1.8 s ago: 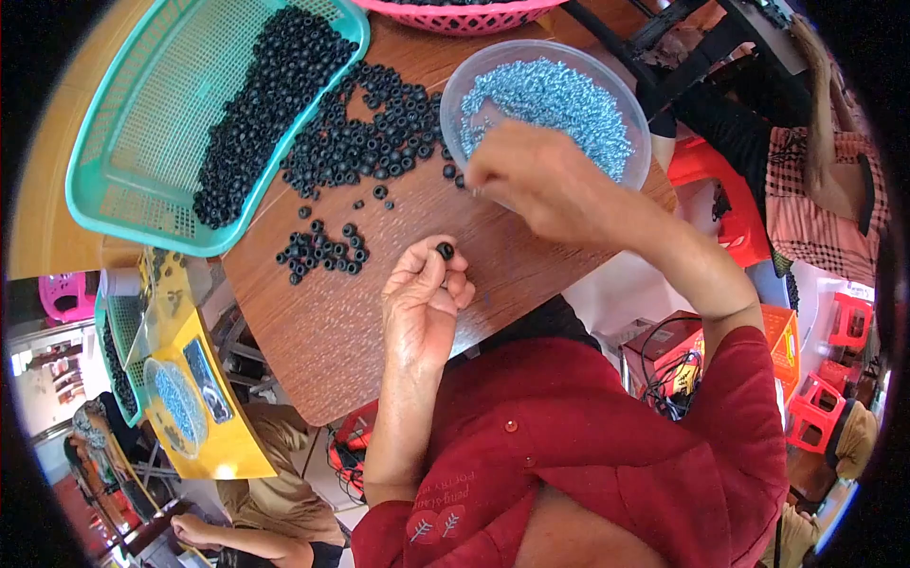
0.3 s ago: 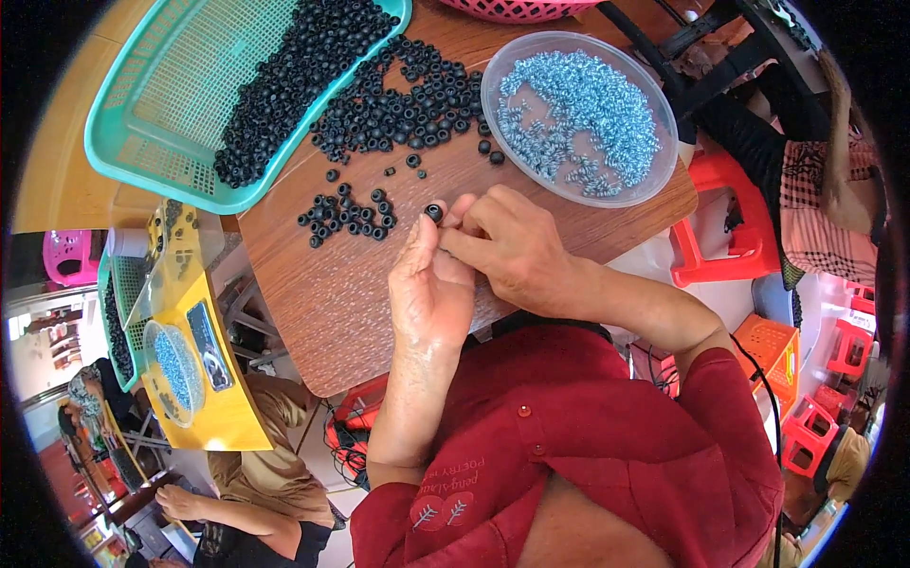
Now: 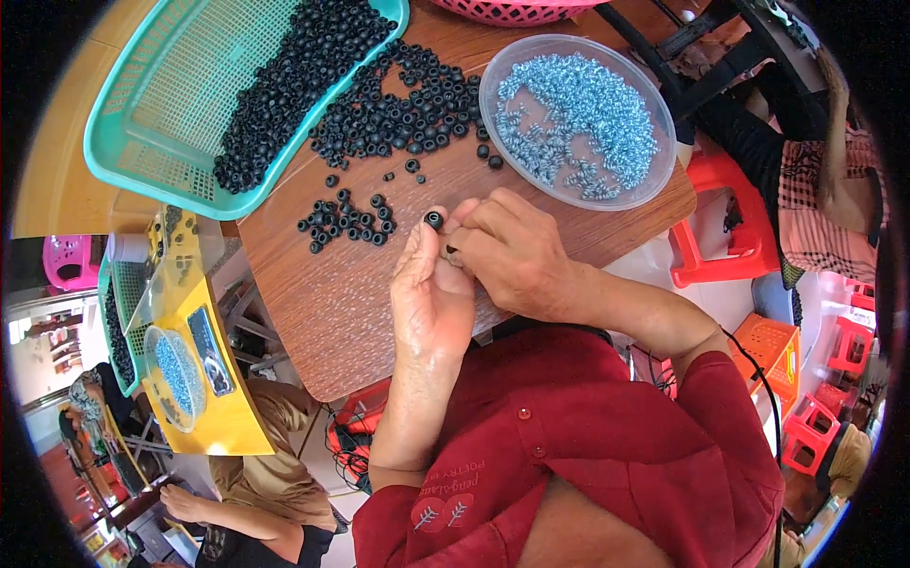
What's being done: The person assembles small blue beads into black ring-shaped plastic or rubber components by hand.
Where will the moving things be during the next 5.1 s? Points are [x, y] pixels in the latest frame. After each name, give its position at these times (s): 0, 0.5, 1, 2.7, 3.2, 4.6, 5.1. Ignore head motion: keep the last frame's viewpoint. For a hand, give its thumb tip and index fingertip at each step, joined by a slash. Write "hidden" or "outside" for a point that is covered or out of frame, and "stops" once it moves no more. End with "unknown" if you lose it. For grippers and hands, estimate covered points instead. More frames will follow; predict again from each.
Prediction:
black ring bead: [434, 220] [448, 225] [449, 232] [482, 244] [485, 249] [509, 173] hidden
left hand: [420, 230]/[436, 213] [441, 236]/[443, 225] [442, 240]/[445, 228] [477, 248]/[475, 235] [470, 245]/[473, 239] [433, 227]/[430, 218] [414, 169]/[397, 164]
right hand: [467, 262]/[464, 246] [476, 254]/[467, 236] [477, 258]/[466, 241] [496, 244]/[497, 235] [495, 267]/[492, 226] [518, 189]/[519, 162] outside

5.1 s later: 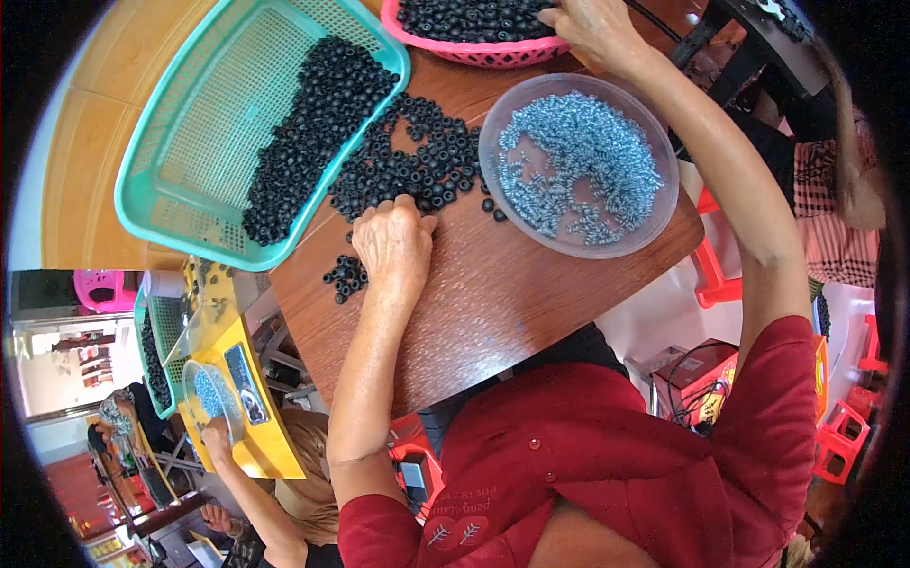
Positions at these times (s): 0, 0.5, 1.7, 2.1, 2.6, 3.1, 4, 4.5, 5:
black ring bead: [421, 229] [420, 235] [477, 275] [460, 281] [461, 282] [458, 291] [438, 296] [454, 296] [462, 293]
small black plug: [433, 235] [433, 235] [433, 235] [433, 235] [433, 235] [433, 235] [444, 269] [457, 292] [467, 290]
small blue bead: hidden hidden [490, 257] [473, 279] [458, 286] hidden hidden hidden hidden
left hand: [426, 221]/[409, 218] [409, 232]/[420, 219] [468, 283]/[473, 264] [451, 291]/[457, 273] [453, 291]/[452, 275] [455, 301]/[449, 284] [428, 307]/[429, 290] [444, 308]/[443, 286] [451, 304]/[454, 286]
right hand: [553, 8]/outside [574, 136]/[563, 131] [499, 250]/[494, 245] [484, 272]/[479, 273] [470, 289]/[466, 284] [469, 289]/[470, 282] [449, 275]/[441, 264] [466, 300]/[457, 287] [478, 296]/[467, 281]

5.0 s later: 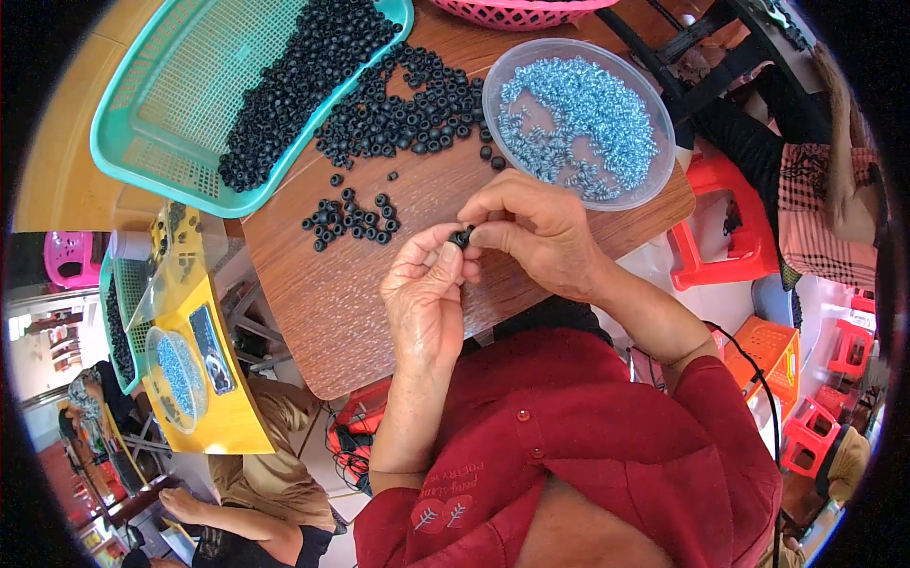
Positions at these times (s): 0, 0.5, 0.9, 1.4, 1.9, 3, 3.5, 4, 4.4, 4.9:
black ring bead: [458, 239] [475, 241] [493, 249] [495, 246] [497, 236] [487, 251] [532, 144] hidden hidden hidden
black ring bead: [485, 152] [485, 152] [485, 152] [485, 152] [485, 152] [485, 152] [485, 152] [485, 152] [465, 171] [437, 201]
small black plug: [469, 230] [487, 235] hidden hidden hidden hidden hidden hidden hidden hidden
left hand: [448, 247]/[452, 230] [462, 246]/[467, 230] [472, 245]/[483, 230] [478, 248]/[481, 233] [481, 237]/[480, 226] [479, 248]/[486, 246] [423, 222]/[411, 206] [485, 177]/[478, 146] [464, 174]/[460, 163] [435, 209]/[427, 189]
right hand: [478, 239]/[470, 221] [495, 241]/[487, 226] [511, 246]/[497, 233] [510, 255]/[502, 214] [497, 255]/[494, 213] [494, 266]/[489, 231] [539, 160]/[537, 127] outside outside [507, 154]/[499, 130]

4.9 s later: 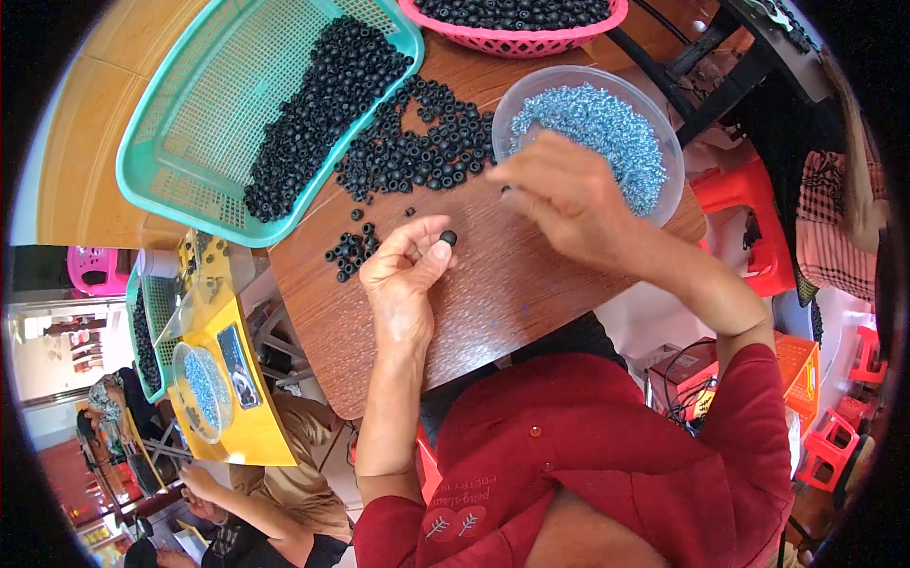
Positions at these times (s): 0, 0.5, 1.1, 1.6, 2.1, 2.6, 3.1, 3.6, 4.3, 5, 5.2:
black ring bead: [448, 239] [435, 278] [428, 288] [461, 282] [457, 284] [464, 279] [458, 289] [427, 297] [423, 291] [435, 287] [437, 280]
small black plug: [409, 212] [409, 212] [409, 212] [409, 212] [409, 212] [409, 212] [409, 212] [406, 212] [433, 276] [454, 282] [456, 287]
left hand: [447, 246]/[438, 227] [427, 281]/[434, 263] [422, 294]/[428, 276] [450, 287]/[462, 273] [450, 287]/[461, 274] [465, 287]/[464, 266] [464, 294]/[460, 273] [424, 302]/[433, 284] [419, 296]/[425, 279] [433, 292]/[433, 274] [440, 286]/[439, 271]
right hand: [510, 195]/[501, 173] [452, 249]/[438, 239] [441, 236]/[436, 226] [549, 145]/[547, 141] [553, 144]/[551, 140] [491, 275]/[495, 277] [471, 285]/[491, 290] [425, 213]/[408, 205] [441, 281]/[438, 267] [463, 293]/[460, 279] [463, 294]/[462, 287]

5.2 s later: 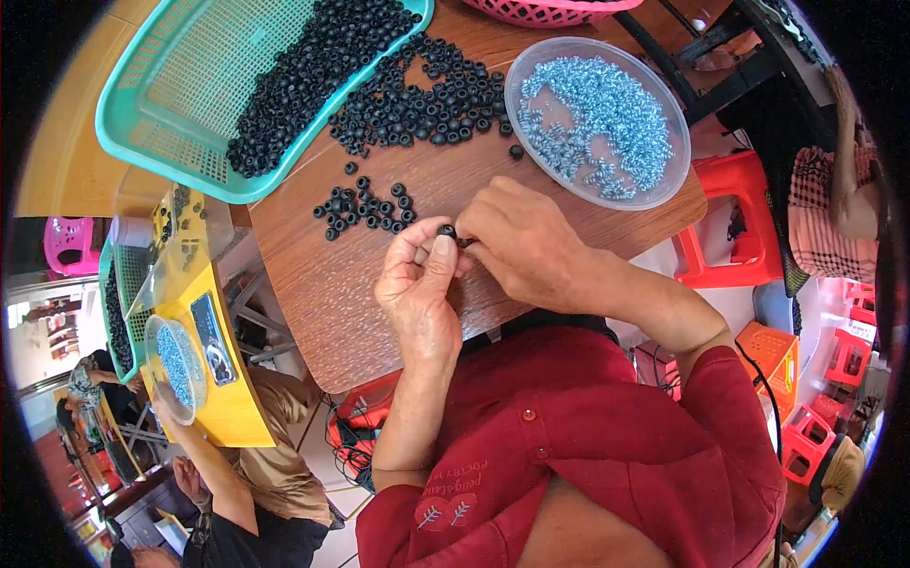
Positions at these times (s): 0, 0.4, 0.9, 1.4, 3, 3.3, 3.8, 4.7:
black ring bead: [446, 231] [451, 230] [455, 231] [475, 240] hidden [505, 235] [499, 241] hidden
small black plug: [465, 241] [466, 245] [477, 235] [484, 237] hidden hidden hidden hidden
left hand: [447, 240]/[445, 225] [450, 240]/[442, 221] [454, 241]/[445, 217] [472, 250]/[467, 230] [487, 234]/[494, 235] [486, 240]/[501, 247] [484, 238]/[502, 247] [521, 164]/[504, 148]
right hand: [473, 249]/[474, 240] [482, 250]/[479, 236] [492, 246]/[493, 234] [497, 244]/[491, 232] [503, 257]/[500, 217] [508, 252]/[507, 221] [503, 264]/[498, 230] outside

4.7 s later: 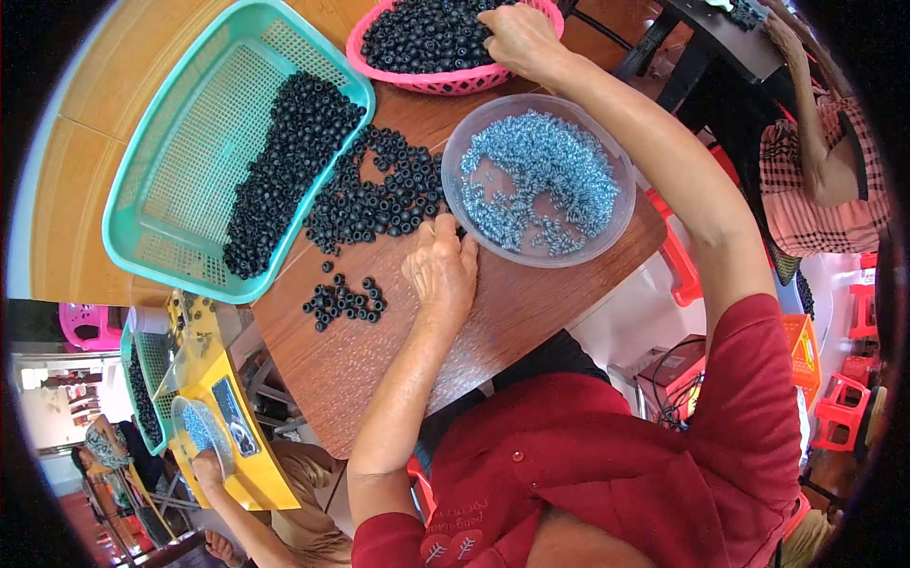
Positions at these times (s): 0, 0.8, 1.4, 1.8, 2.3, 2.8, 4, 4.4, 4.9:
black ring bead: [459, 233] [440, 299] [430, 310] [432, 320] [425, 320] [421, 319] [420, 327] [394, 316] [403, 319]
small blue bead: hidden hidden [459, 262] [435, 320] hidden hidden hidden hidden hidden
left hand: [470, 238]/[451, 227] [432, 302]/[437, 290] [424, 314]/[430, 294] [424, 326]/[425, 306] [423, 324]/[424, 307] [419, 325]/[421, 309] [418, 332]/[424, 320] [394, 322]/[392, 309] [406, 327]/[396, 311]
right hand: [491, 39]/[496, 37] [488, 190]/[487, 179] [472, 266]/[464, 254] [446, 324]/[439, 311] [457, 334]/[433, 317] [411, 234]/[400, 227] [357, 254]/[352, 249] [429, 311]/[425, 303] [434, 329]/[428, 321]

